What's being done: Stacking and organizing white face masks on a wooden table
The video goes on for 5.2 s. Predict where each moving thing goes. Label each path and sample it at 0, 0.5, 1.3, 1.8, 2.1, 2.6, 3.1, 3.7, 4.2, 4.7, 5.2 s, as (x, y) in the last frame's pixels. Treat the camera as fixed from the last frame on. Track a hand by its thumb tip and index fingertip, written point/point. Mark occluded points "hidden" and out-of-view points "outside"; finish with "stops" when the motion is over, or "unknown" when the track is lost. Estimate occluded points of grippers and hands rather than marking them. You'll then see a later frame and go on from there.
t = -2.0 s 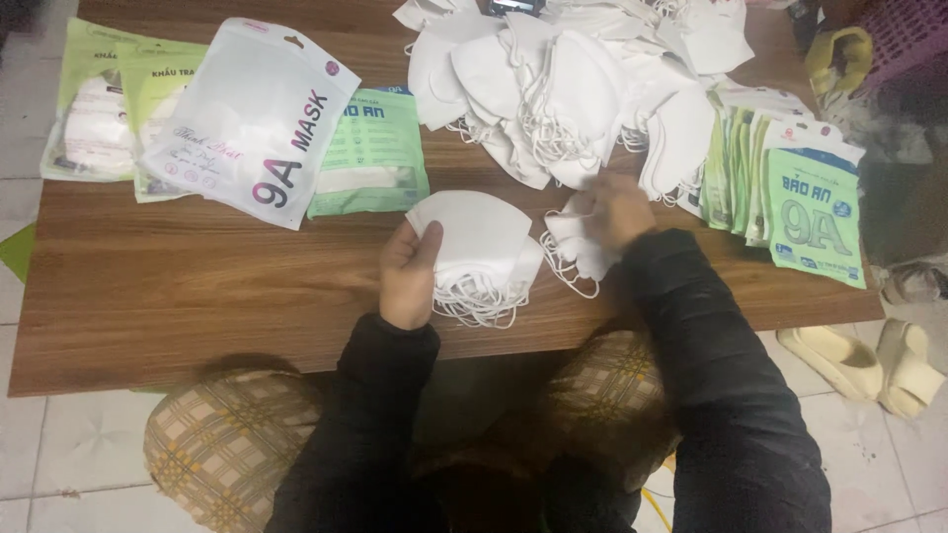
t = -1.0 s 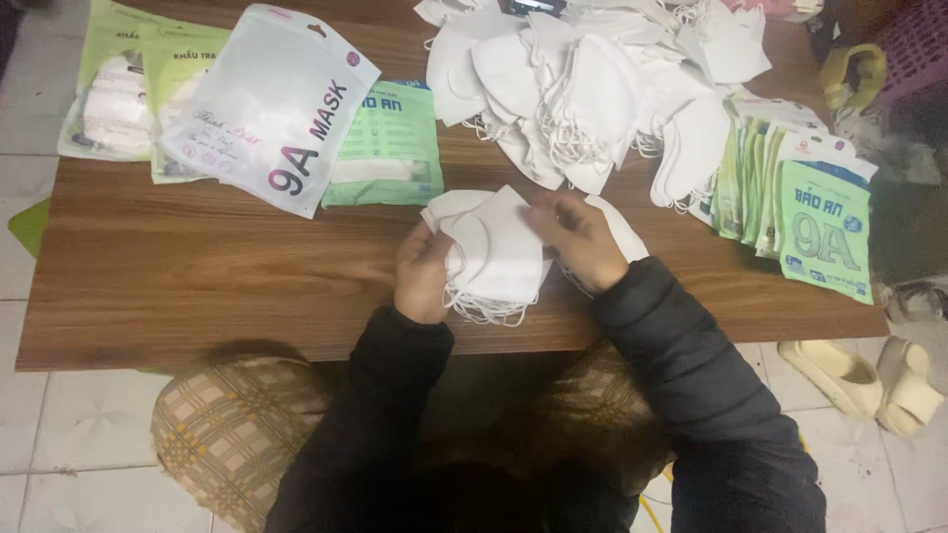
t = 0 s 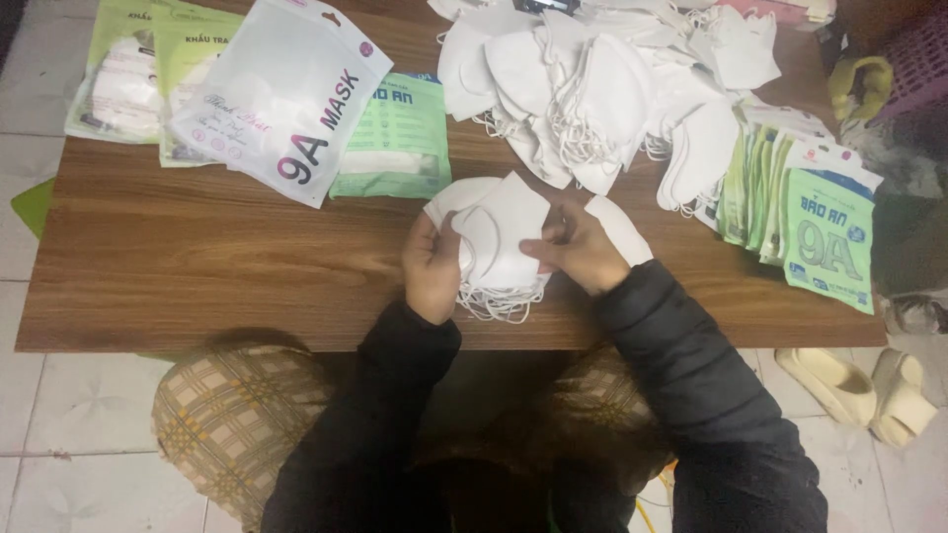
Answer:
stack of white face masks: (468, 225) (474, 230) (491, 251) (504, 251) (500, 234) (486, 230) (488, 233) (493, 231) (496, 237) (497, 242) (490, 246)
white face mask: (504, 232) (529, 249) (523, 248) (512, 245) hidden hidden hidden hidden hidden hidden hidden
white face mask: hidden hidden hidden hidden (602, 246) (598, 237) (599, 237) (598, 232) (589, 229) (603, 229) (555, 232)
left hand: (452, 211)/(456, 195) (459, 212)/(466, 202) (490, 227)/(498, 217) (483, 235)/(469, 194) (473, 232)/(477, 210) (453, 218)/(455, 202) (455, 223)/(455, 206) (460, 220)/(462, 205) (465, 225)/(467, 210) (468, 229)/(471, 213) (476, 220)/(484, 211)
right hand: (522, 246)/(536, 208) (559, 227)/(558, 224) (543, 227)/(544, 228) (520, 239)/(527, 213) (571, 200)/(576, 187) (603, 231)/(621, 206) (607, 227)/(605, 211) (625, 212)/(631, 200) (593, 229)/(607, 207) (613, 212)/(612, 204) (570, 219)/(570, 191)

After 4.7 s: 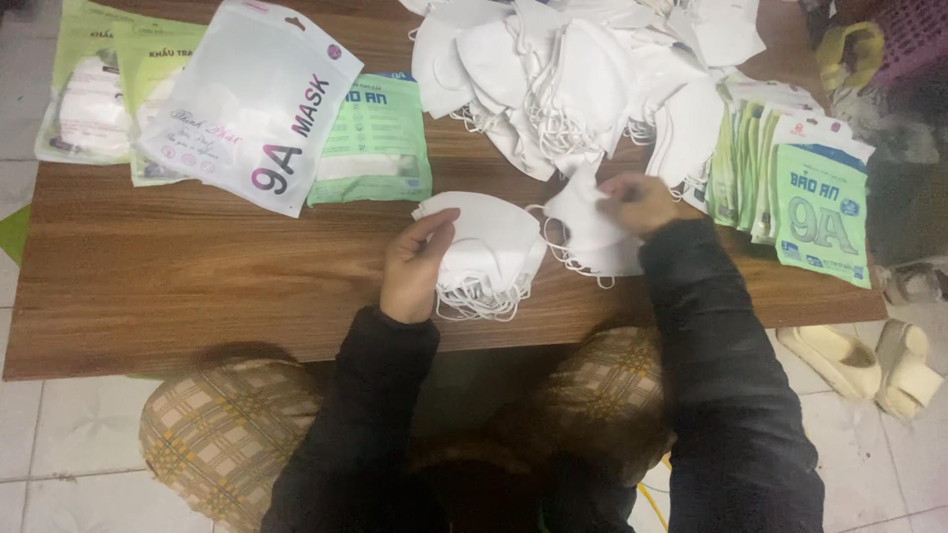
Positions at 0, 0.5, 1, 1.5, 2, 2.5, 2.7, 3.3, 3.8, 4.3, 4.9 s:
stack of white face masks: (481, 240) (473, 245) (488, 253) (496, 250) (495, 250) (496, 252) (494, 257) (482, 256) (492, 260) (503, 257) (505, 259)
white face mask: (591, 219) (538, 227) (504, 247) hidden hidden hidden hidden hidden hidden hidden hidden
white face mask: hidden hidden (616, 220) (597, 232) (595, 226) (590, 208) (530, 249) (533, 249) (517, 260) hidden hidden
left hand: (450, 229)/(453, 212) (457, 220)/(465, 210) (472, 235)/(476, 230) (468, 230)/(473, 229) (466, 231)/(470, 230) (468, 232)/(469, 230) (471, 230)/(473, 227) (474, 234)/(479, 231) (484, 235)/(490, 234) (489, 241)/(493, 238) (472, 235)/(476, 235)
right hand: (599, 202)/(598, 193) (552, 212)/(551, 184) (519, 227)/(515, 205) (590, 238)/(620, 205) (599, 220)/(606, 208) (588, 203)/(599, 177) (543, 247)/(547, 209) (541, 226)/(533, 225) (518, 240)/(520, 244) (557, 210)/(563, 207) (604, 237)/(624, 221)

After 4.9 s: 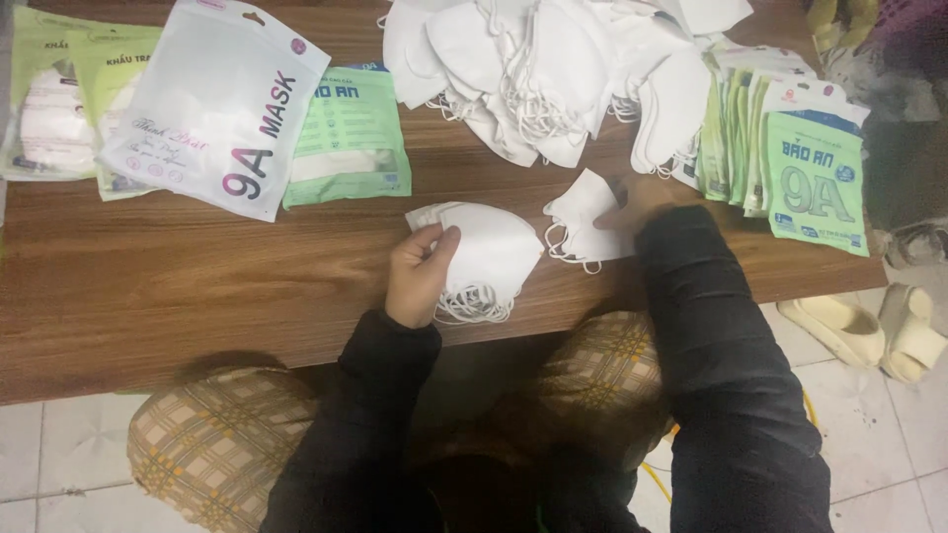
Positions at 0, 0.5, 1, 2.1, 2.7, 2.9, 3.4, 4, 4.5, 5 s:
stack of white face masks: (486, 252) (480, 248) (478, 248) (471, 241) (454, 250) (461, 243) (474, 248) (467, 217) (427, 203) (429, 216)
white face mask: (588, 215) (578, 226) (572, 231) (525, 246) (331, 387) (436, 309) hidden hidden hidden hidden
white face mask: hidden hidden hidden (601, 231) (601, 231) (601, 231) (601, 231) (595, 218) (583, 152) (455, 220)
left hand: (450, 230)/(455, 228) (446, 229)/(444, 220) (443, 226)/(448, 216) (430, 213)/(438, 211) (441, 213)/(449, 202) (441, 202)/(451, 199) (467, 206)/(463, 170) (441, 205)/(439, 174) (410, 180)/(408, 170) (437, 197)/(437, 193)
right hand: (591, 221)/(611, 202) (610, 210)/(612, 198) (585, 220)/(595, 198) (605, 192)/(631, 162) (455, 242)/(463, 213) (465, 217)/(484, 171) (490, 230)/(494, 185) (593, 226)/(620, 193) (577, 165)/(596, 153) (446, 238)/(451, 183)

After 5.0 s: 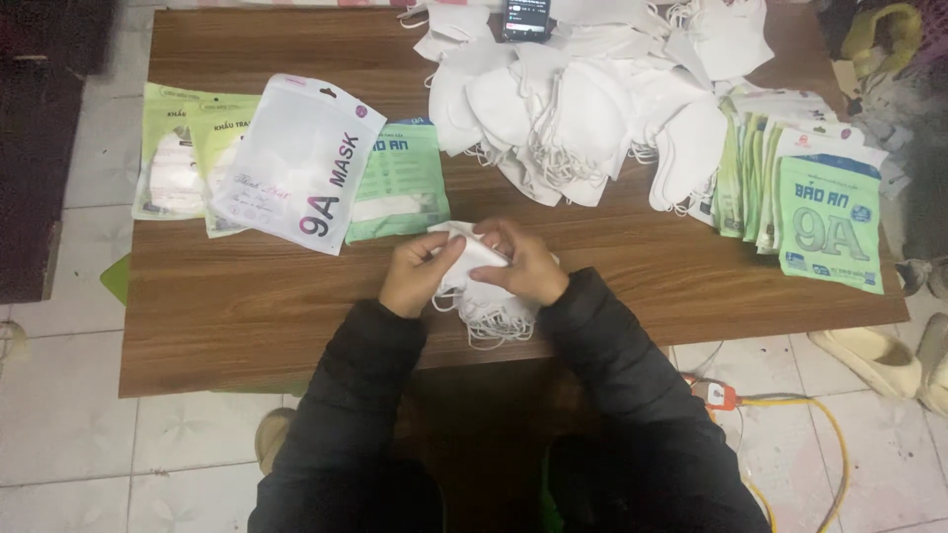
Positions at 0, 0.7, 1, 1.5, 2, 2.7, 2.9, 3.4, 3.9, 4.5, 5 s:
stack of white face masks: (456, 256) (456, 244) (467, 250) (479, 253) (470, 250) (478, 263) (472, 252) (475, 257) (475, 257) (472, 257) (466, 253)
thick stack of white face masks: (499, 301) (576, 244) (584, 236) stops
white face mask: hidden hidden hidden (576, 231) (568, 210) (493, 259) hidden hidden hidden hidden hidden
left hand: (463, 241)/(463, 237) (426, 222)/(430, 222) (440, 229)/(443, 225) (454, 233)/(452, 224) (445, 229)/(449, 225) (467, 242)/(472, 237) (460, 241)/(464, 235) (457, 238)/(462, 233) (455, 238)/(463, 233) stops
right hand: (469, 275)/(475, 229) (562, 272)/(553, 238) (599, 227)/(589, 196) (580, 228)/(580, 195) (574, 205)/(580, 194) (497, 249)/(499, 235) (549, 226)/(555, 203) (572, 232)/(583, 196) (580, 219)/(585, 197) (572, 231)/(570, 209) (558, 229)/(566, 207)

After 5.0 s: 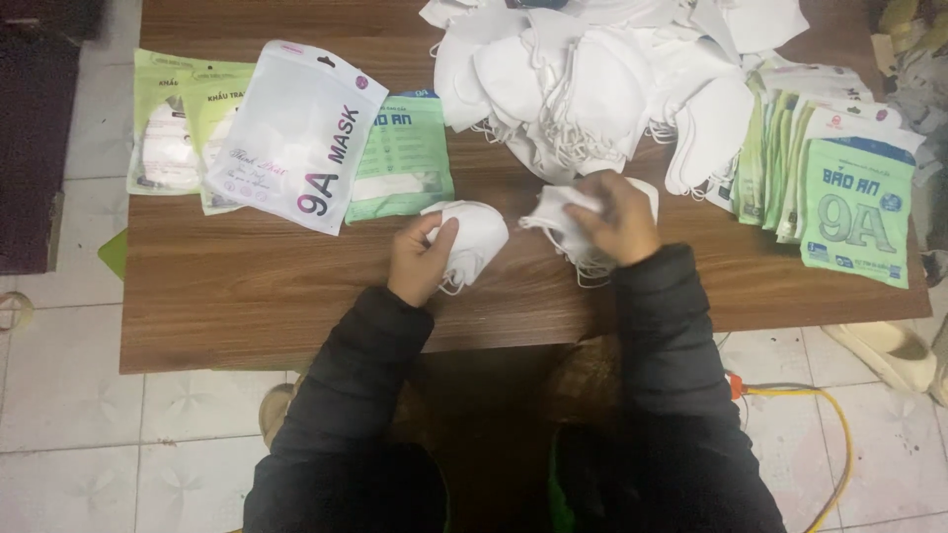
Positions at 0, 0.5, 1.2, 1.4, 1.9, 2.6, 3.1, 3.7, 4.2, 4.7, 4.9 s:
stack of white face masks: (470, 240) (480, 252) (488, 253) (487, 252) (486, 252) (472, 241) (485, 255) (488, 249) stops
white face mask: (566, 218) (500, 267) hidden hidden hidden hidden hidden hidden hidden hidden hidden
white face mask: hidden hidden (588, 212) (586, 212) (586, 208) (564, 213) (501, 261) hidden hidden hidden hidden
left hand: (452, 220)/(460, 216) (472, 234)/(480, 229) (465, 232)/(469, 227) (465, 232)/(471, 226) (460, 228)/(466, 226) (453, 221)/(459, 219) (471, 231)/(477, 229) (454, 221)/(460, 220) stops
right hand: (567, 215)/(577, 192) (497, 254)/(507, 238) (581, 225)/(594, 177) (580, 225)/(591, 186) (596, 207)/(598, 189) (577, 197)/(585, 190) (503, 239)/(508, 233) (550, 209)/(556, 187) (573, 217)/(588, 184) (594, 196)/(595, 180) (589, 203)/(596, 171)

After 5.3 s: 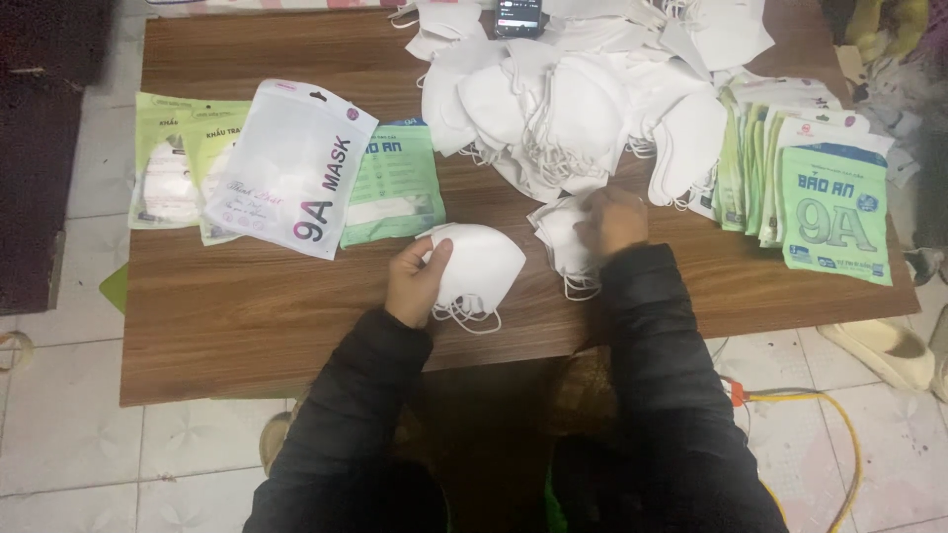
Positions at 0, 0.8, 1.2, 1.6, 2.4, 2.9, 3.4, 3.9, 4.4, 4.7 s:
stack of white face masks: (476, 266) (479, 277) (450, 263) (477, 273) (474, 275) (477, 275) (467, 248) (454, 263) stops
white face mask: (578, 228) (493, 281) hidden hidden hidden hidden hidden hidden hidden hidden
left hand: (446, 239)/(452, 239) (468, 250)/(469, 244) (433, 240)/(415, 221) (438, 234)/(441, 231) (440, 238)/(458, 255) (460, 271)/(442, 210) (425, 205)/(430, 210) (433, 229)/(434, 237) (431, 226)/(454, 236) (433, 225)/(456, 236)
right hand: (584, 222)/(586, 206) (494, 253)/(500, 237) (492, 273)/(460, 251) (480, 270)/(482, 254) (479, 278)/(488, 253) (489, 259)/(496, 214) (468, 245)/(476, 230) (465, 269)/(465, 247) (491, 257)/(474, 249) (486, 261)/(473, 250)

